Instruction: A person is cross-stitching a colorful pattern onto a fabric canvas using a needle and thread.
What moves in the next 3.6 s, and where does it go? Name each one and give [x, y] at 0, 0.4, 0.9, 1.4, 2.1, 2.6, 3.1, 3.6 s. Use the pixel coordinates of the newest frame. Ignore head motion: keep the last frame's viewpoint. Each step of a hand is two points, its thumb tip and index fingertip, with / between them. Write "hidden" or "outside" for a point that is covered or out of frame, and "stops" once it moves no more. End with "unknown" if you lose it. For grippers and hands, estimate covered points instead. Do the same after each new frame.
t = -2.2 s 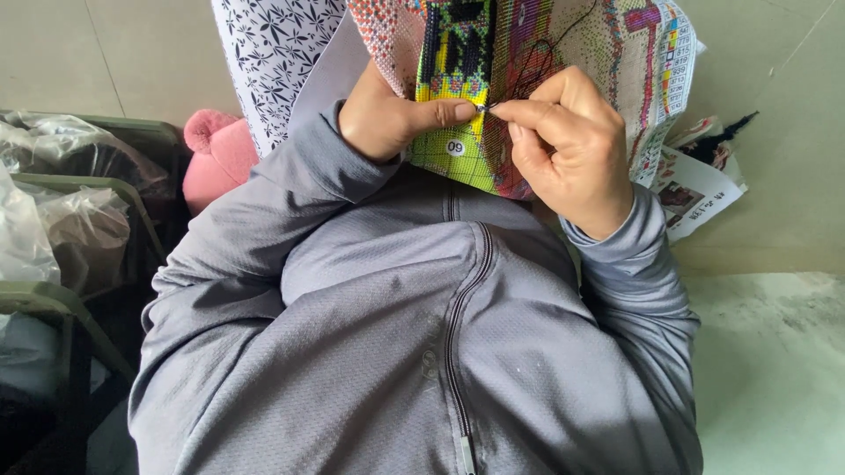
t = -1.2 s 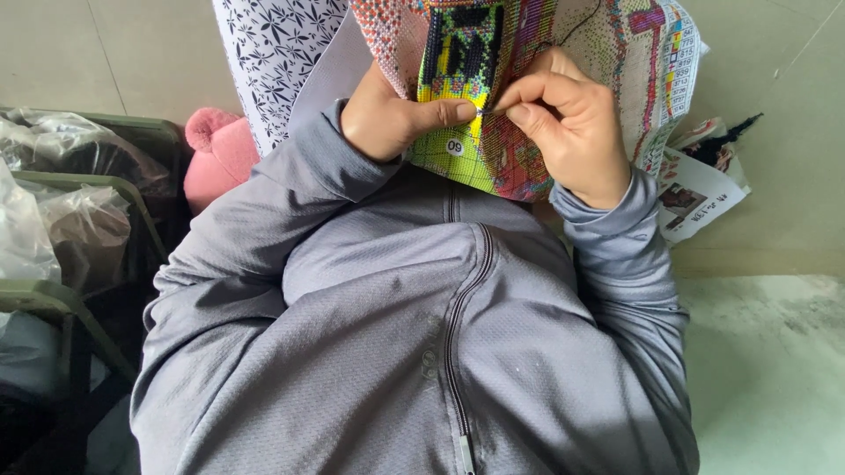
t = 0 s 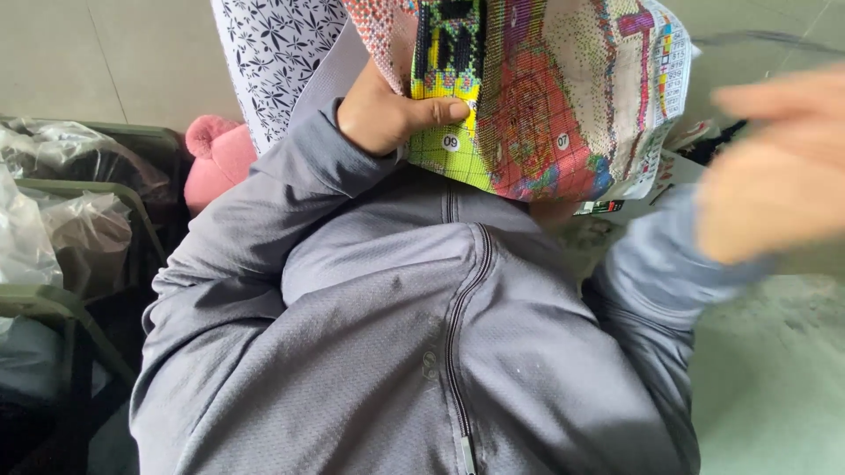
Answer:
left hand: [471, 107]/[461, 25] [470, 108]/[464, 46] [472, 112]/[468, 47] [473, 112]/[468, 47] [475, 114]/[472, 48] [470, 114]/[469, 41] [472, 105]/[466, 34] [471, 112]/[468, 51]

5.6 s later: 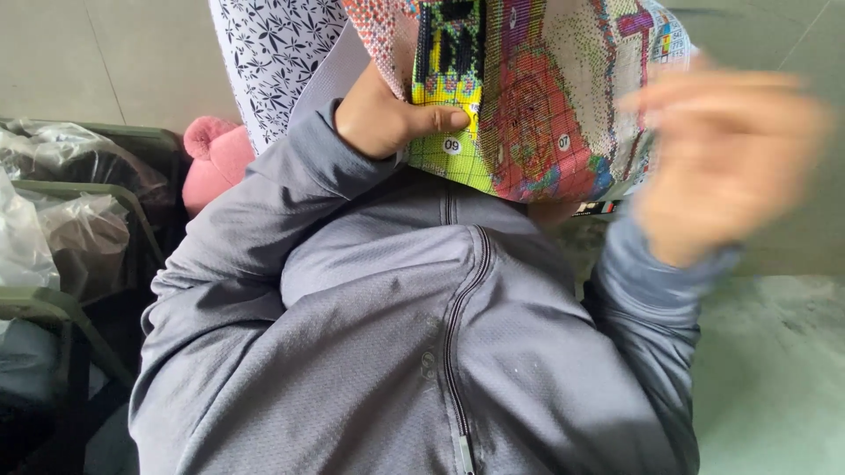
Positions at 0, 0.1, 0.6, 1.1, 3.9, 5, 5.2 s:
needle with dark thread: hidden [511, 133] [482, 120] [487, 122] [526, 125] [483, 122] [484, 122]
left hand: [472, 113]/[462, 31] [472, 116]/[469, 46] [472, 120]/[470, 45] [474, 119]/[469, 48] [468, 118]/[467, 50] [470, 122]/[468, 61] [470, 121]/[464, 69]
right hand: [694, 104]/[677, 114] [540, 138]/[523, 146] [507, 122]/[492, 116] [505, 117]/[497, 113] [561, 115]/[553, 120] [501, 118]/[495, 118] [504, 114]/[493, 115]

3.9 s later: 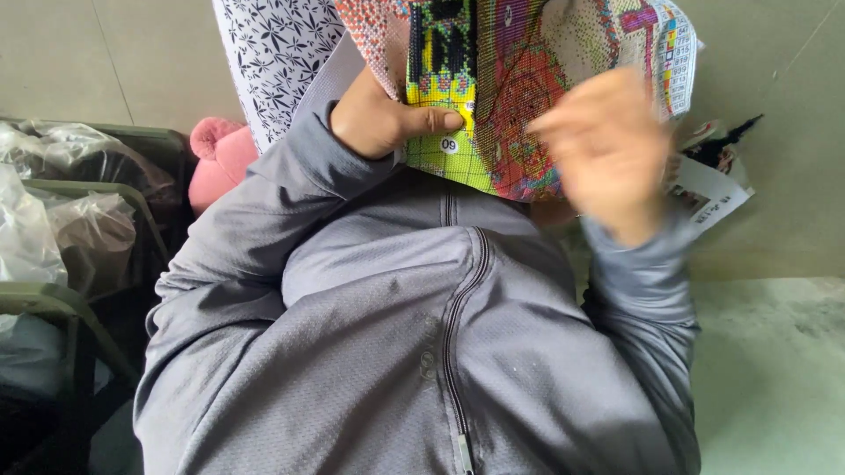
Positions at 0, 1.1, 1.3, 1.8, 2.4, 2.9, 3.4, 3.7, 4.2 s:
needle with dark thread: [524, 125] [481, 122] [482, 122] [480, 123] [511, 127] [542, 132] [479, 122] stops
left hand: [466, 118]/[465, 51] [468, 122]/[466, 62] [468, 121]/[463, 70] [469, 122]/[471, 76] [465, 125]/[464, 47] [470, 118]/[472, 52] [468, 123]/[470, 68] stops
right hand: [559, 115]/[551, 120] [499, 118]/[493, 118] [502, 114]/[491, 115] [485, 116]/[496, 117] [616, 149]/[583, 142] [594, 110]/[572, 119] [502, 122]/[488, 113] [504, 126]/[490, 120] [496, 116]/[487, 117]

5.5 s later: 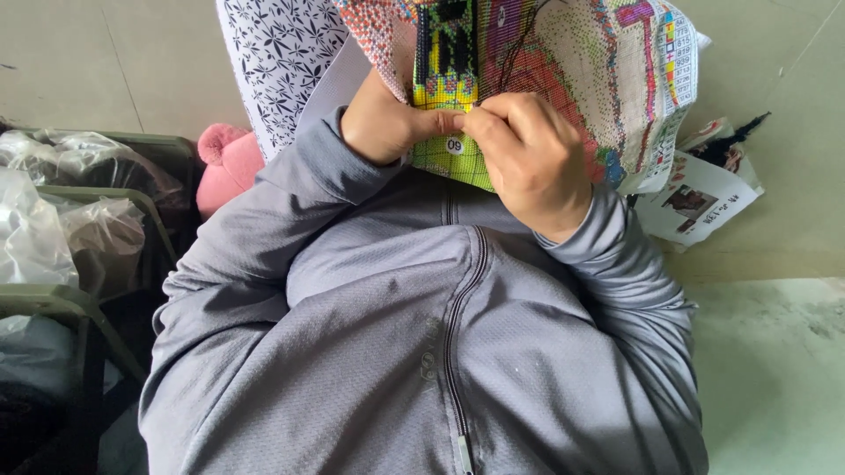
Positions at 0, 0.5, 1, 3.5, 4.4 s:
needle with dark thread: [475, 107] [753, 107] [523, 120] hidden [475, 127]
left hand: [473, 117]/[465, 57] [461, 121]/[459, 64] [465, 109]/[459, 38] [468, 118]/[462, 55] [466, 125]/[463, 67]
right hand: [467, 119]/[473, 115] [837, 123]/[813, 128] [644, 122]/[591, 117] unknown

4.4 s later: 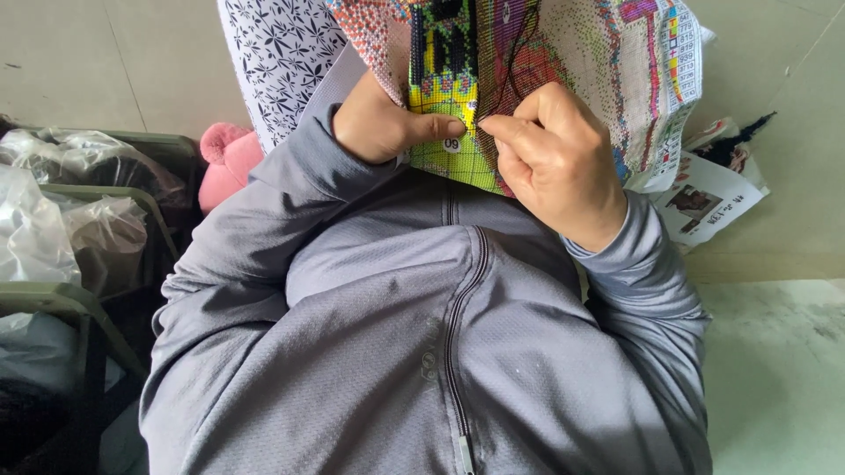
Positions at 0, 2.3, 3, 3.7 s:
left hand: [468, 124]/[465, 65] [475, 119]/[472, 50] [470, 124]/[462, 44] [469, 128]/[463, 58]
right hand: [508, 122]/[488, 123] outside/[760, 92] [505, 126]/[484, 124] [499, 120]/[486, 122]

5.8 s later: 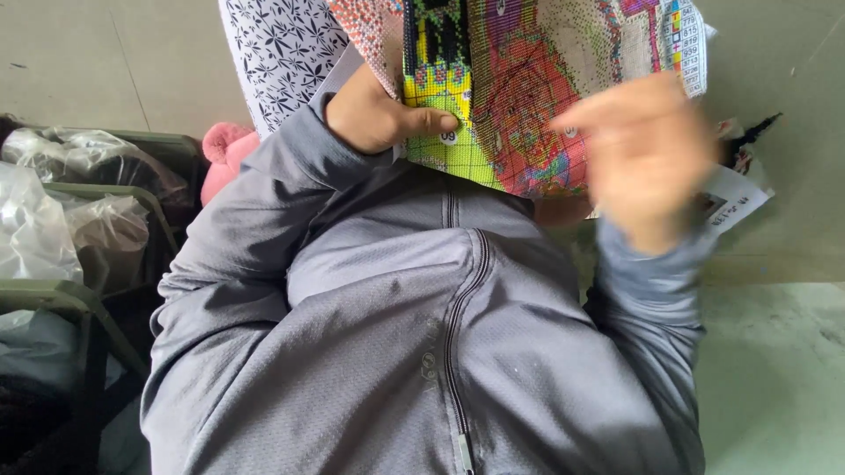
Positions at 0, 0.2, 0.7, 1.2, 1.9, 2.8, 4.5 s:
needle with dark thread: [535, 124] [471, 125] [473, 122] [477, 125] [479, 128] hidden [734, 425]
left hand: [462, 121]/[460, 49] [461, 121]/[458, 60] [461, 124]/[461, 67] [468, 124]/[459, 52] [470, 125]/[466, 74] [463, 127]/[449, 33] [456, 118]/[452, 31]
right hand: [618, 111]/[603, 114] [496, 129]/[486, 126] [505, 122]/[484, 121] [498, 115]/[484, 116] [489, 119]/[484, 120] outside/[768, 134] [778, 474]/[748, 468]

